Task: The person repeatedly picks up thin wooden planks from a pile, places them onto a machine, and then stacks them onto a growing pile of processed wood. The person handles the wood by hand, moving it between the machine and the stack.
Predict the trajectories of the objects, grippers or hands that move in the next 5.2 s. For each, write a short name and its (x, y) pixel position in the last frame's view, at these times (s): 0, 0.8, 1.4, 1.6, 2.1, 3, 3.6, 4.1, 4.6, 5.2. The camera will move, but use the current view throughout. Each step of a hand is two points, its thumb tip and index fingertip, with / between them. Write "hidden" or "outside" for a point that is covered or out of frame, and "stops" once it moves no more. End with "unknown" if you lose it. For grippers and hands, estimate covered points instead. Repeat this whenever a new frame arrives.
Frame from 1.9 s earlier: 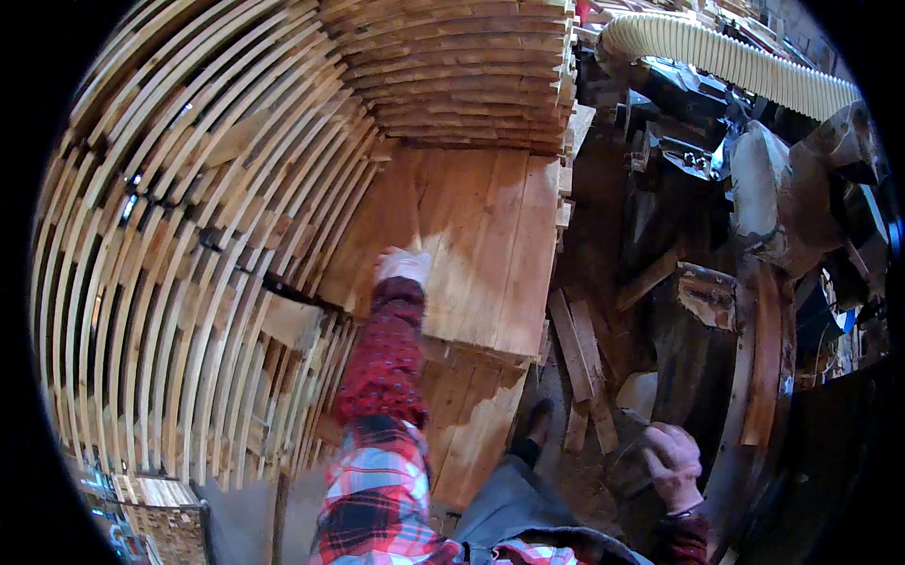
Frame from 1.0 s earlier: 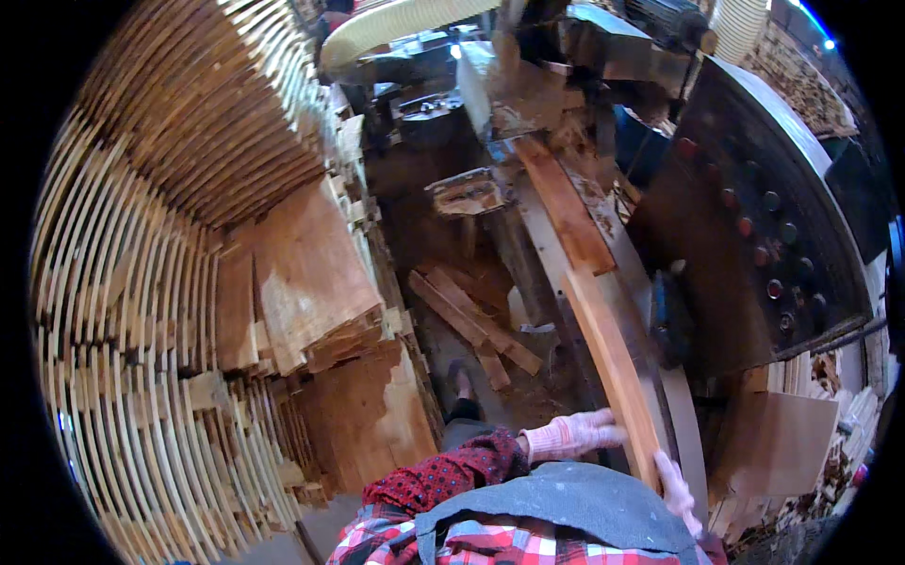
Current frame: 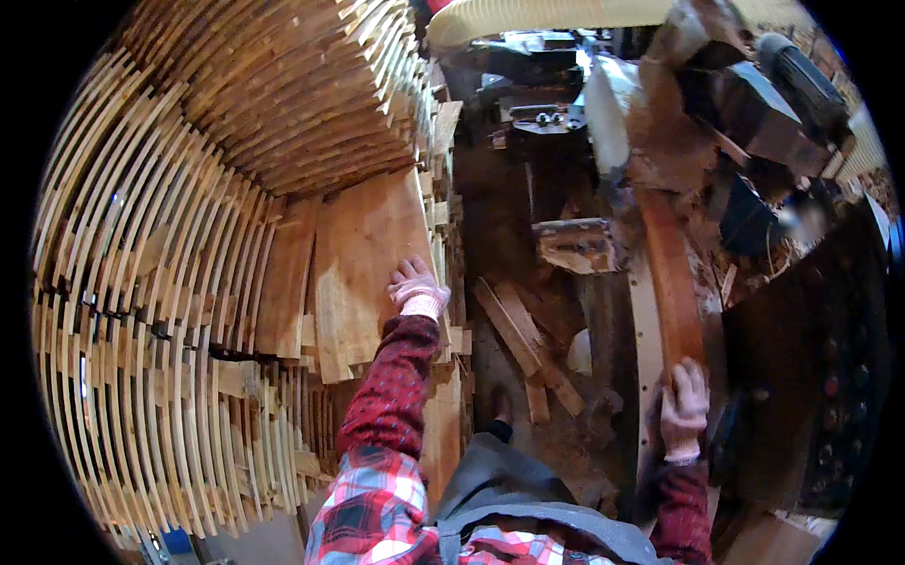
wooden plank: (674, 290) (668, 231) hidden hidden hidden hidden hidden hidden hidden hidden
wooden plank: (407, 247) (651, 396) (668, 243) (652, 235) hidden hidden hidden hidden hidden hidden
wooden plank: (373, 264) (373, 264) (366, 268) (373, 297) (667, 403) (661, 239) hidden hidden hidden hidden
wooden plank: (348, 273) (348, 273) (348, 273) (348, 273) (348, 273) (520, 372) (661, 280) (634, 256) hidden hidden
wooden plank: (328, 287) (328, 287) (328, 287) (328, 287) (328, 287) (328, 287) (327, 261) (440, 333) (657, 324) (626, 268)
wooden plank: hidden hidden hidden hidden hidden (363, 337) (363, 337) (363, 337) (362, 338) (491, 319)
left hand: (439, 287)/(408, 260) (550, 400)/(528, 350) (365, 298)/(363, 291) (391, 339)/(391, 328) (411, 310)/(365, 285) (545, 437)/(534, 394) (342, 308)/(310, 298) (503, 393)/(512, 353) (340, 343)/(336, 310) (518, 385)/(523, 314)
right hand: (671, 394)/(679, 376) (628, 515)/(660, 483) (661, 297)/(674, 270) (579, 332)/(609, 289) (636, 497)/(666, 477) (569, 498)/(597, 453) (675, 348)/(681, 324) (545, 476)/(572, 409) (665, 439)/(692, 415) (595, 415)/(611, 352)

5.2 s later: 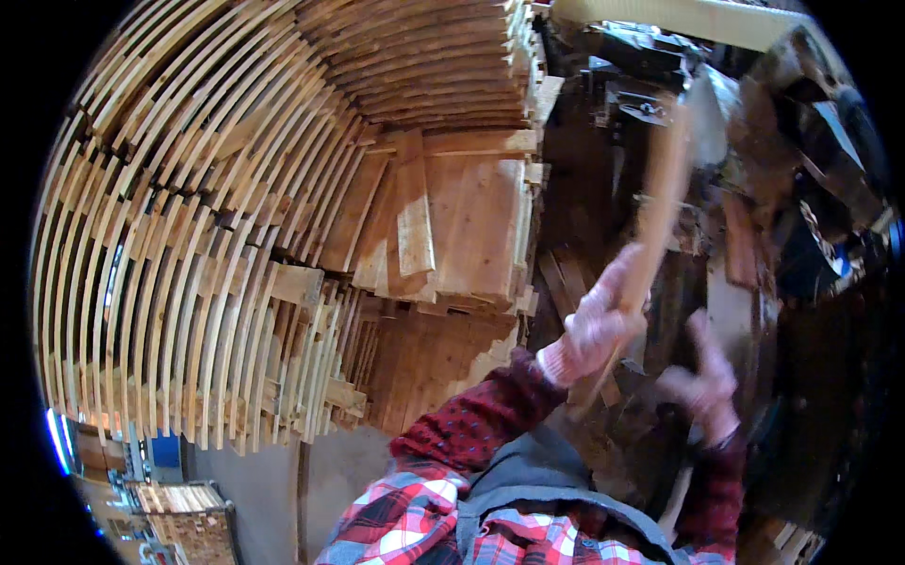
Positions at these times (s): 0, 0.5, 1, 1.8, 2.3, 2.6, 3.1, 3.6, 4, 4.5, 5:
wooden plank: (651, 240) (725, 412) (742, 326) (743, 218) hidden hidden hidden hidden hidden hidden hidden
wooden plank: (413, 202) (413, 202) (425, 180) (606, 339) (741, 295) (745, 270) (730, 203) hidden hidden hidden hidden
wooden plank: (464, 143) (464, 143) (464, 143) (464, 143) (470, 145) (464, 172) (443, 186) (454, 185) (524, 257) (723, 396) (755, 269)
wooden plank: (353, 212) (353, 212) (353, 212) (353, 212) (353, 212) (353, 212) (353, 212) (373, 200) (424, 248) (420, 252) (446, 260)
left hand: (633, 326)/(643, 265) (717, 405)/(714, 366) (483, 217)/(444, 192) (628, 426)/(643, 407) (513, 175)/(494, 138) (487, 191)/(476, 152) (409, 231)/(384, 214) (379, 239)/(348, 229) (434, 303)/(396, 283) (426, 301)/(388, 277) (449, 343)/(457, 329)
right hand: (668, 389)/(695, 330) (679, 518)/(706, 503) (713, 436)/(730, 411) (614, 486)/(650, 438) (728, 414)/(744, 398) (753, 325)/(761, 306) (473, 251)/(485, 220) (496, 226)/(499, 204) (575, 360)/(588, 317) (660, 503)/(693, 491) (700, 330)/(719, 309)

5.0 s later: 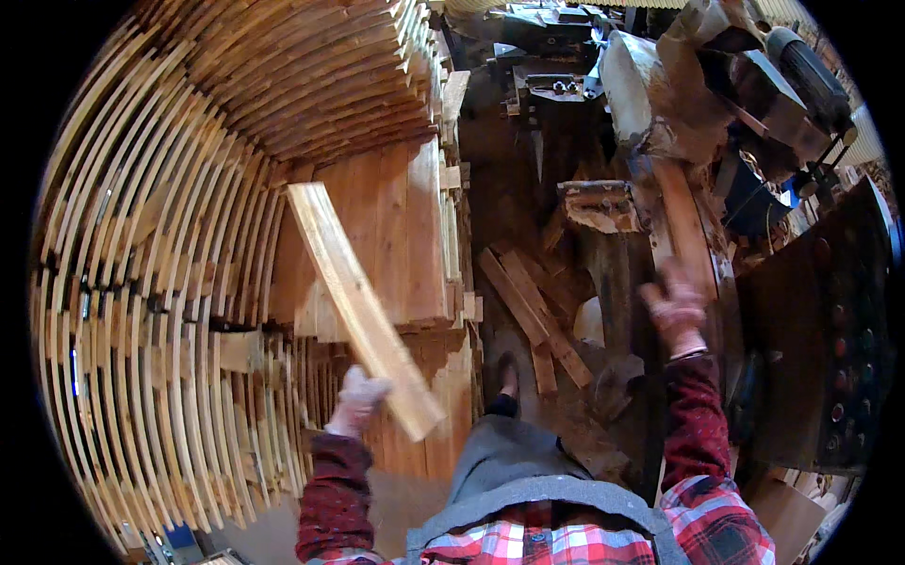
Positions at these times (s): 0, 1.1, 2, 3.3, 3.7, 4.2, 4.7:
wooden plank: (361, 304) (677, 206) hidden hidden hidden hidden hidden
wooden plank: (424, 230) (412, 249) (677, 239) hidden hidden hidden hidden
wooden plank: (393, 233) (393, 233) (379, 227) (671, 212) (656, 211) hidden hidden
wooden plank: (365, 226) (365, 226) (365, 226) (354, 268) (556, 298) (681, 248) (669, 207)
wooden plank: hidden (322, 249) (322, 249) (322, 249) (322, 249) (333, 235) (415, 278)
left hand: (388, 382)/(393, 366) (398, 292)/(394, 270) (389, 268)/(368, 251) (346, 286)/(347, 281) (597, 392)/(584, 356) (351, 277)/(319, 268) (450, 337)/(443, 330)
right hand: (638, 300)/(653, 273) (669, 265)/(678, 244) (686, 316)/(690, 293) (672, 257)/(690, 226) (612, 436)/(632, 394) (694, 355)/(697, 337) (594, 334)/(618, 283)

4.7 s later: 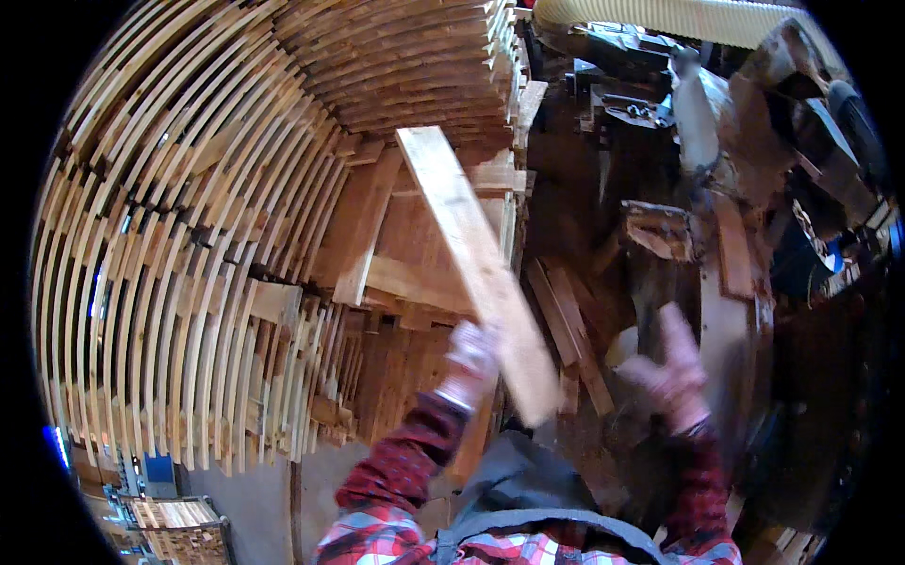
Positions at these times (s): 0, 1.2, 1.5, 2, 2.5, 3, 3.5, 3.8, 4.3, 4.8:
wooden plank: (474, 268) (721, 234) hidden hidden hidden hidden hidden hidden hidden hidden
wooden plank: (365, 226) (518, 294) (719, 417) (712, 256) (713, 227) hidden hidden hidden hidden hidden
wooden plank: (417, 282) (417, 282) (417, 282) (408, 321) (561, 368) (738, 290) hidden hidden hidden hidden
wooden plank: (481, 177) (481, 177) (481, 177) (481, 177) (481, 177) (481, 177) (412, 180) (429, 220) (672, 434) (734, 290)
wooden plank: (337, 226) (337, 226) (337, 226) (337, 226) (337, 226) (348, 209) (345, 206) (368, 214) (417, 274) (415, 267)
left hand: (494, 335)/(489, 327) (533, 373)/(532, 358) (446, 320)/(453, 289) (405, 315)/(408, 302) (595, 412)/(621, 380) (372, 242)/(342, 228) (361, 232)/(328, 222) (376, 251)/(343, 238) (403, 317)/(377, 277) (386, 323)/(374, 291)
right hand: (638, 362)/(670, 315) (631, 400)/(662, 348) (676, 514)/(710, 490) (716, 314)/(720, 297) (641, 483)/(654, 451) (741, 399)/(745, 382) (473, 206)/(472, 173) (497, 264)/(506, 232) (649, 550)/(692, 530) (745, 363)/(758, 343)

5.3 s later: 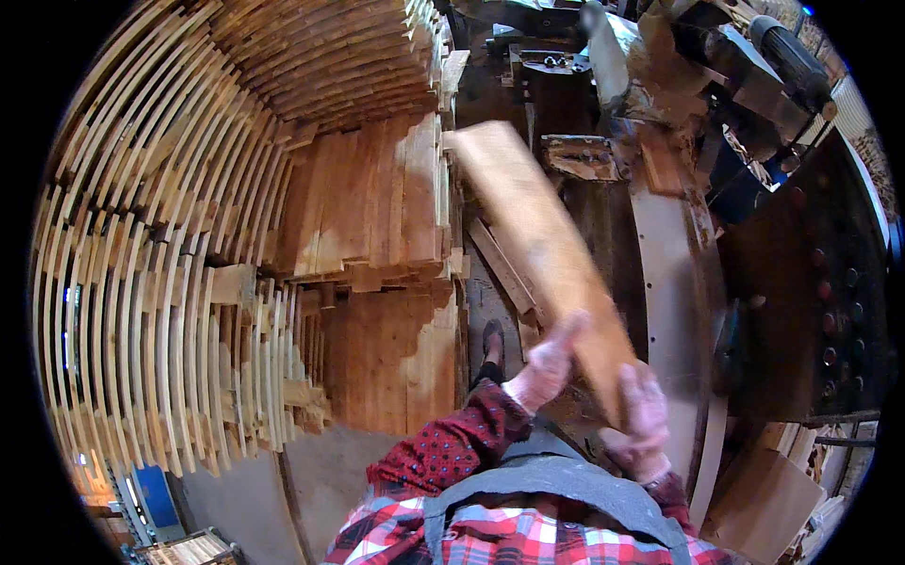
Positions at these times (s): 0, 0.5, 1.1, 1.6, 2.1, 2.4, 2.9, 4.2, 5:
wooden plank: (544, 254) (658, 203) (655, 146) hidden hidden hidden hidden hidden hidden
wooden plank: (420, 191) (410, 179) (556, 229) (671, 212) (649, 162) hidden hidden hidden hidden
wooden plank: (389, 194) (389, 194) (389, 194) (395, 180) (443, 186) (659, 293) (651, 180) hidden hidden
wooden plank: (361, 198) (361, 198) (361, 198) (361, 198) (361, 198) (361, 198) (359, 186) (661, 182) hidden
wooden plank: (334, 202) (334, 202) (334, 202) (334, 202) (334, 202) (334, 202) (334, 202) (344, 206) (661, 207)
wooden plank: hidden hidden (410, 241) (410, 241) (410, 241) (410, 241) (410, 241) (410, 241) (382, 262)
left hand: (569, 321)/(586, 293) (435, 221)/(413, 197) (583, 351)/(570, 312) (412, 225)/(383, 200) (490, 274)/(485, 254) (503, 250)/(471, 216) (361, 220)/(352, 218) (348, 234)/(345, 235) (357, 274)/(365, 246)
right hand: (601, 421)/(623, 368) (674, 315)/(690, 289) (578, 401)/(613, 337) (679, 329)/(698, 296) (572, 314)/(594, 250) (651, 438)/(688, 394) (679, 249)/(680, 229) (654, 230)/(666, 207) (687, 316)/(699, 291)

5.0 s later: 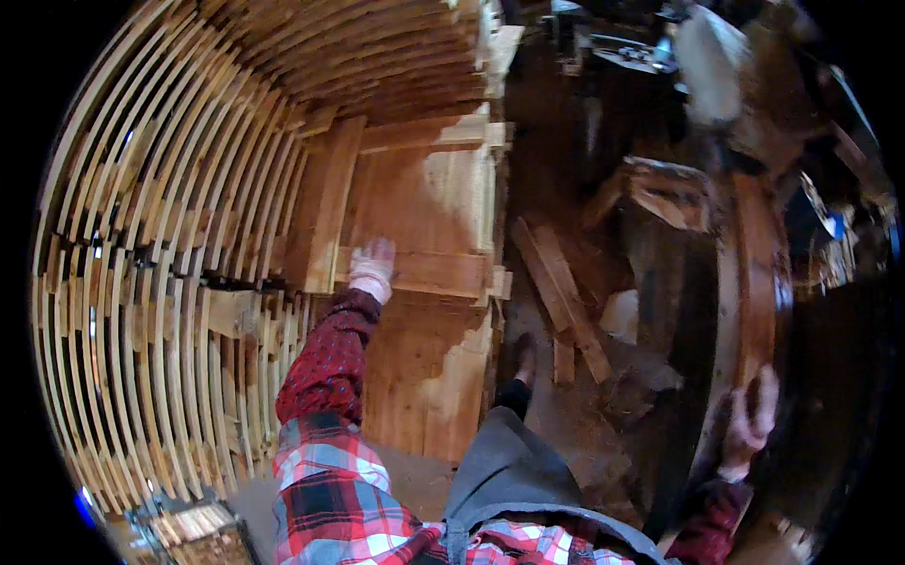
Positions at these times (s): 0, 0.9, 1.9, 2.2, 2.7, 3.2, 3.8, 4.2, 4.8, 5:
wooden plank: (756, 275) (772, 197) hidden hidden hidden hidden hidden hidden hidden hidden
wooden plank: (413, 271) (768, 419) (762, 220) (770, 199) hidden hidden hidden hidden hidden hidden
wooden plank: (335, 202) (335, 202) (405, 219) (662, 307) (758, 254) (745, 192) hidden hidden hidden hidden
wooden plank: (421, 134) (421, 134) (421, 134) (421, 134) (427, 131) (377, 205) (353, 201) (396, 139) (460, 222) (606, 373)
wooden plank: (301, 212) (301, 212) (301, 212) (301, 212) (301, 212) (301, 212) (317, 204) (328, 185) (383, 206) (397, 272)
left hand: (384, 281)/(394, 248) (742, 446)/(752, 386) (433, 259)/(445, 262) (660, 447)/(672, 394) (454, 150)/(455, 124) (405, 241)/(416, 223) (333, 255)/(307, 242) (348, 236)/(312, 222) (376, 275)/(363, 269) (386, 315)/(371, 309)
right hand: (745, 395)/(765, 372) (650, 543)/(700, 506) (735, 303)/(745, 272) (647, 484)/(689, 445) (765, 356)/(772, 339) (713, 277)/(721, 252) (368, 306)/(376, 252) (482, 187)/(480, 157) (522, 325)/(536, 274) (623, 460)/(652, 396)

